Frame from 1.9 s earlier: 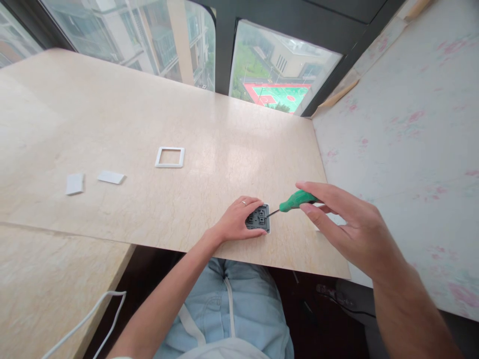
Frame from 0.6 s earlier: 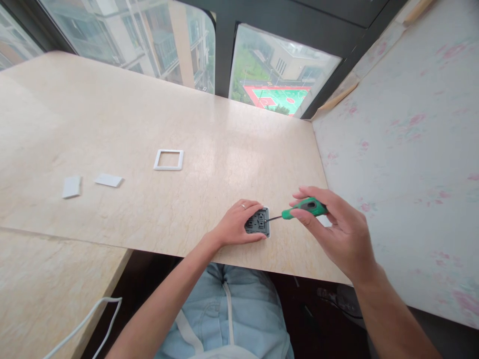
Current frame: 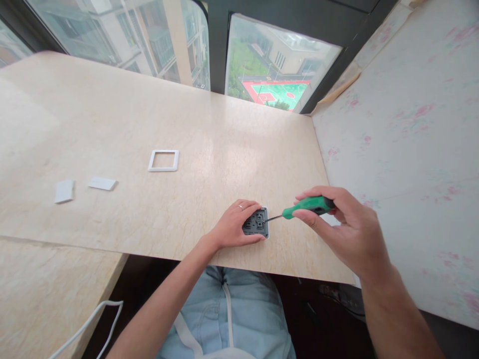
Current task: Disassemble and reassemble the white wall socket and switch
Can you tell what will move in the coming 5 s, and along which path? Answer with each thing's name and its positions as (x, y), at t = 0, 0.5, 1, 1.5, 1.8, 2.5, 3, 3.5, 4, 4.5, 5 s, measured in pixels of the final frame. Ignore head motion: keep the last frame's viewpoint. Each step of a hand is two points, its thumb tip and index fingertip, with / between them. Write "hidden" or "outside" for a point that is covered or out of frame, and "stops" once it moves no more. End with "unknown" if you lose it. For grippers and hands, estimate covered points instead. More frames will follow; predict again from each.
right hand: (297, 212)/(302, 198) (307, 207)/(309, 201) (298, 203)/(301, 198) (300, 209)/(299, 191) (310, 200)/(303, 192) (307, 208)/(298, 187) (289, 207)/(296, 183) (303, 214)/(293, 182) (303, 206)/(295, 191) (294, 208)/(292, 193) (301, 209)/(292, 182)

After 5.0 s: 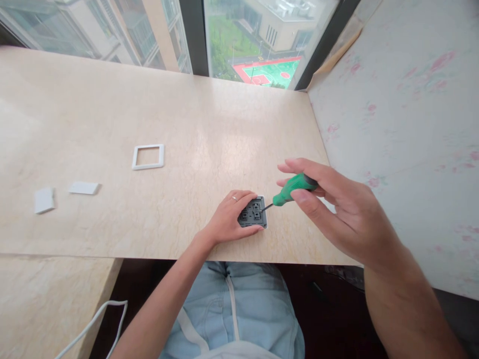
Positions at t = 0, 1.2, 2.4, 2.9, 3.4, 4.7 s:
green-handled screwdriver: (287, 193) (288, 191) (301, 196) (324, 191) hidden (218, 188)
left hand: (263, 229)/(262, 196) (263, 228)/(263, 197) (263, 230)/(262, 197) (234, 204)/(235, 177) (233, 200)/(238, 181) (228, 204)/(215, 192)
right hand: (297, 196)/(283, 165) (299, 194)/(286, 172) (296, 195)/(312, 179) (336, 174)/(344, 168) unknown

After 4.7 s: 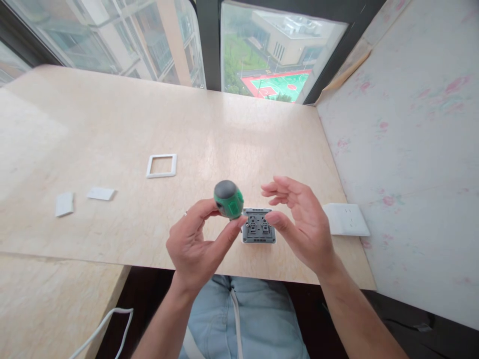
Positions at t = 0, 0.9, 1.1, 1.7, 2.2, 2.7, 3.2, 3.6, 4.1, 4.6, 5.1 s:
green-handled screwdriver: (231, 203) (236, 213) (237, 212) (248, 201) (264, 200) (252, 211) (257, 207) (248, 211) (251, 221) (263, 216) (266, 201)
left hand: (241, 220)/(229, 207) (243, 221)/(238, 211) (243, 221)/(238, 211) (248, 216)/(250, 184) (279, 211)/(275, 190) (267, 219)/(272, 192) (256, 213)/(263, 181) (268, 216)/(252, 197) (264, 231)/(254, 195) (260, 207)/(275, 198) (265, 193)/(279, 188)
right hand: (264, 220)/(273, 179) (256, 249)/(265, 208) (255, 247)/(265, 208) (255, 245)/(265, 209) stops

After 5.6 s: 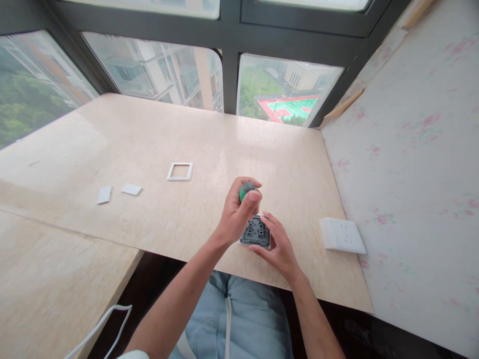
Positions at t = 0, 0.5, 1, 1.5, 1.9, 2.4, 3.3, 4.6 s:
green-handled screwdriver: (247, 195) (246, 205) (244, 209) (241, 205) (244, 205) (251, 206) stops
left hand: (252, 188)/(259, 188) (247, 191)/(250, 201) (243, 197)/(248, 206) (250, 204)/(247, 202) (240, 185)/(260, 189) (275, 211)/(254, 197) (251, 197)/(259, 191) (242, 197)/(261, 188)

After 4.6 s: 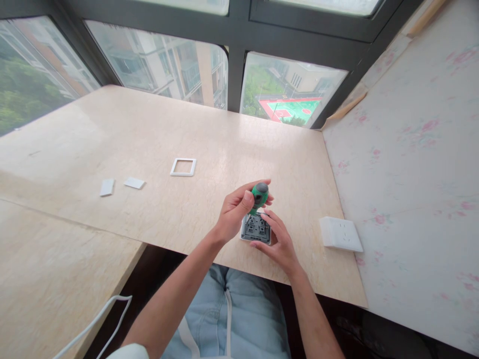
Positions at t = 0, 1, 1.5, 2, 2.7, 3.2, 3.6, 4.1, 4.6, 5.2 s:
green-handled screwdriver: (257, 198) (259, 200) (257, 200) (255, 199) (258, 198) (258, 201) (259, 203) (258, 202) (232, 186) (227, 199)
left hand: (251, 192)/(268, 184) (275, 209)/(259, 193) (252, 196)/(263, 183) (247, 187)/(263, 194) (268, 207)/(264, 199) (252, 203)/(264, 199) (254, 191)/(265, 198) (252, 191)/(267, 195) (226, 175)/(235, 172) (236, 202)/(235, 194)

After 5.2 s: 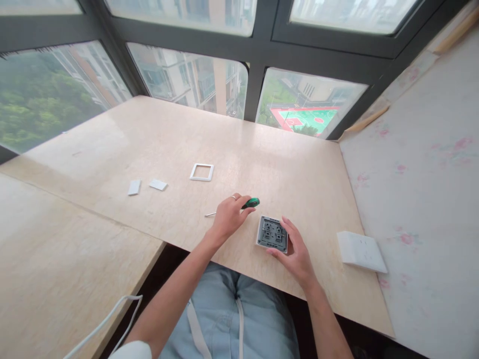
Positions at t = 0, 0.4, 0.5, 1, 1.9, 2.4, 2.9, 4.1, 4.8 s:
green-handled screwdriver: (244, 205) (234, 203) stops
white switch box with dark grey mechanism: (272, 234) (271, 236) (271, 236) (270, 236) (220, 242) (220, 242) (220, 242) (278, 229) (282, 229)
white switch rocker cover: (158, 184) (158, 184) (158, 184) (158, 184) (158, 184) (158, 190) (197, 183) (289, 233) (288, 232)
left hand: (253, 208)/(252, 200) (252, 207)/(251, 200) (251, 208)/(251, 196) (249, 215)/(254, 211) unknown
right hand: (270, 247)/(280, 223) (270, 247)/(280, 224) (271, 247)/(280, 223) (271, 246)/(281, 223) (171, 187)/(168, 180) (157, 194)/(160, 189) (193, 189)/(198, 188) (290, 235)/(287, 227) (291, 235)/(287, 227)

